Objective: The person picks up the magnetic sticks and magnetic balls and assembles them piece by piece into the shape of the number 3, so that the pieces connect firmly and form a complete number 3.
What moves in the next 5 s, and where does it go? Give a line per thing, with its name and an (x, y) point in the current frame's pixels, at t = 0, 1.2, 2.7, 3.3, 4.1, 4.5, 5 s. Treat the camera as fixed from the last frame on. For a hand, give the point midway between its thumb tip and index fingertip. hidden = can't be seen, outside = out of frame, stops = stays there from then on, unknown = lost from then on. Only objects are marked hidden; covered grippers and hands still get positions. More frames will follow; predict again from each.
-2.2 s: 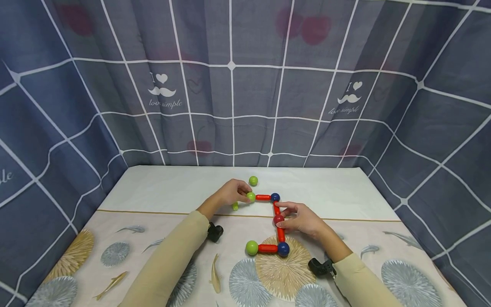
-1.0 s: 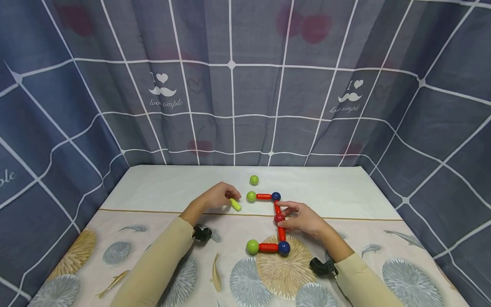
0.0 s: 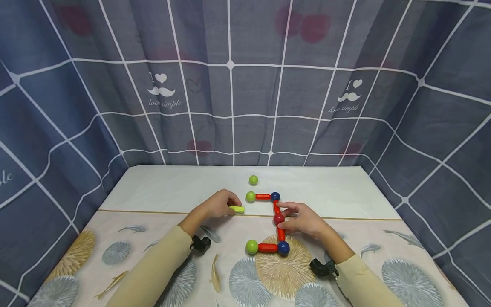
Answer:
lime green magnetic stick: (237, 209) (252, 215) (262, 217) stops
left hand: (236, 213) (252, 220) (261, 221) (259, 220) (253, 181) stops

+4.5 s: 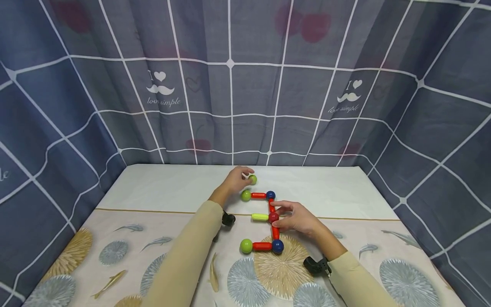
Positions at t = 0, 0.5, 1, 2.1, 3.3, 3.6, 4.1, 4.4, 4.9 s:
green magnetic ball: (252, 179) (252, 179) (251, 180) (249, 187) (242, 217) stops
left hand: (251, 178) (251, 179) (250, 181) (250, 189) (242, 220) stops

